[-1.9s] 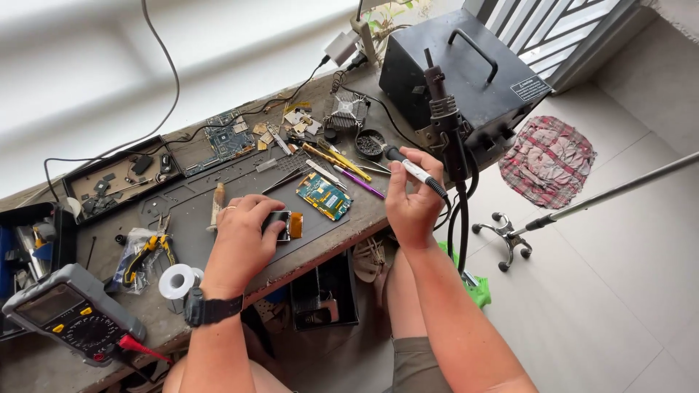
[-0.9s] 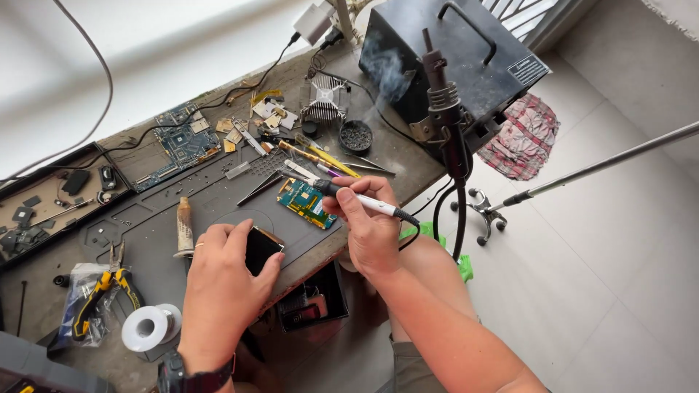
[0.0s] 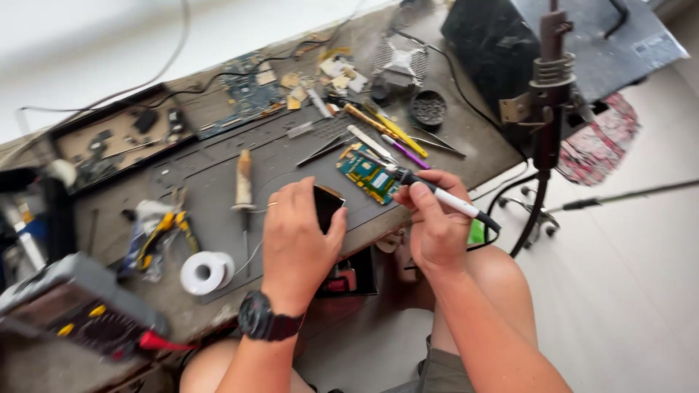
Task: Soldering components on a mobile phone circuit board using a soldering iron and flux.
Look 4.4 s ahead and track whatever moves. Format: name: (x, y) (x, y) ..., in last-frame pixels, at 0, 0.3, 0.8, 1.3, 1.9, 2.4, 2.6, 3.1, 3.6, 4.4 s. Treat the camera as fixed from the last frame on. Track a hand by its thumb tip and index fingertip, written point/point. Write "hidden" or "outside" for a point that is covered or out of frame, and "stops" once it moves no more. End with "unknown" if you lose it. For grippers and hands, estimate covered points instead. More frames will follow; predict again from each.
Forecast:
white and black soldering iron: (431, 190) (421, 195) (427, 198) (384, 178) (368, 189) (354, 194) (353, 195) (383, 195) (356, 197) (369, 192)
small black phone screen with orange ribbon cable: (324, 207) (314, 219) (313, 222) (295, 218) (265, 222) (262, 232) (263, 231) (309, 239) (295, 241) (295, 235)
teal and gold phone circuit board: (369, 172) (369, 172) (369, 172) (363, 167) (331, 201) (326, 210) (325, 211) (327, 212) (335, 211) (313, 196)
left hand: (341, 211)/(312, 179) (330, 224)/(295, 197) (323, 225)/(305, 203) (310, 216)/(289, 186) (280, 216)/(256, 188) (282, 224)/(254, 195) (284, 221)/(257, 192) (328, 240)/(312, 205) (322, 235)/(305, 210) (322, 235)/(299, 200)
right hand: (417, 186)/(423, 177) (409, 190)/(415, 183) (413, 195)/(418, 177) (363, 196)/(369, 172) (337, 226)/(353, 190) (334, 234)/(337, 193) (338, 236)/(338, 196) (353, 230)/(367, 191) (340, 235)/(339, 196) (333, 219)/(350, 186)

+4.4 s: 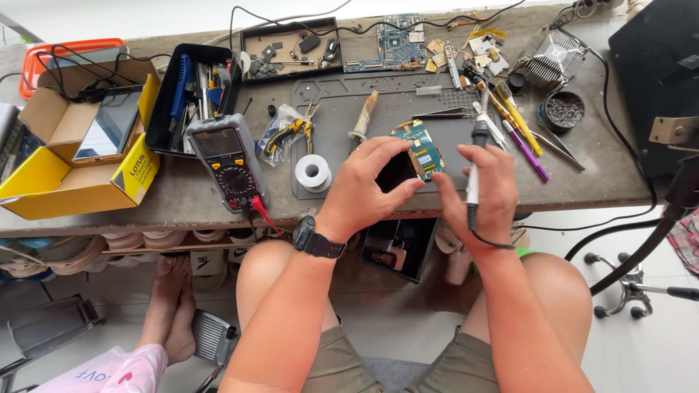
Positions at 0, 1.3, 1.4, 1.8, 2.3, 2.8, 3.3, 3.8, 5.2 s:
white and black soldering iron: (477, 158) (480, 219) stops
small black phone screen with orange ribbon cable: (396, 170) (392, 185) stops
left hand: (419, 180)/(413, 142) (409, 188)/(398, 167) stops
right hand: (434, 171)/(463, 147) (468, 217)/(473, 200) (470, 217)/(472, 201) (469, 216)/(472, 202) (466, 218)/(469, 205) (466, 218)/(470, 204) (467, 217)/(471, 204) (465, 216)/(467, 202) (462, 214)/(463, 200)

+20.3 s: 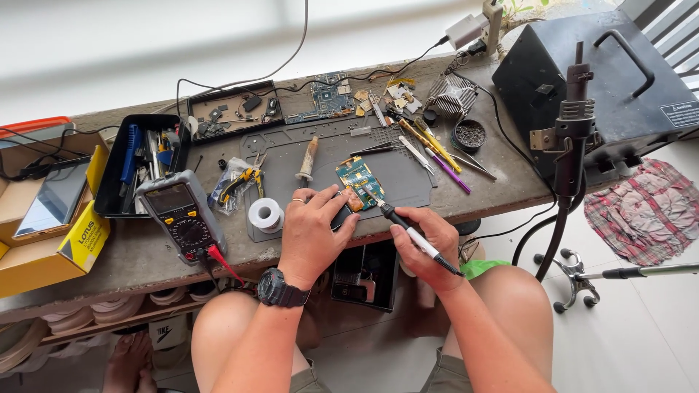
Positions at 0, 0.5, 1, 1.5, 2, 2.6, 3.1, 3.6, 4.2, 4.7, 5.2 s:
white and black soldering iron: (410, 229) (403, 230) (402, 231) (404, 230) (403, 230) (427, 215) (417, 212) (369, 213) (369, 214) (377, 208) (401, 201)
small black phone screen with orange ribbon cable: (340, 215) (340, 215) (339, 215) (340, 215) (339, 215) (341, 209) (331, 213) (327, 221) (323, 226) (328, 220) (308, 204)
teal and gold phone circuit board: (359, 182) (359, 182) (359, 182) (359, 182) (359, 182) (355, 183) (335, 190) (336, 194) (335, 198) (341, 194) (344, 193)
left hand: (354, 214)/(347, 196) (354, 215)/(347, 196) (354, 214)/(348, 196) (355, 214)/(348, 196) (355, 215)/(348, 196) (358, 213)/(345, 181) (349, 213)/(336, 181) (343, 225)/(332, 194) (336, 231)/(329, 191) (342, 228)/(336, 183) (324, 202)/(321, 172)
right hand: (395, 223)/(397, 211) (389, 226)/(391, 214) (388, 227)/(389, 215) (388, 227)/(390, 214) (389, 226)/(391, 213) (420, 209)/(420, 198) (408, 208)/(407, 196) (353, 221)/(353, 199) (353, 219)/(352, 197) (360, 212)/(360, 190) (390, 200)/(389, 185)

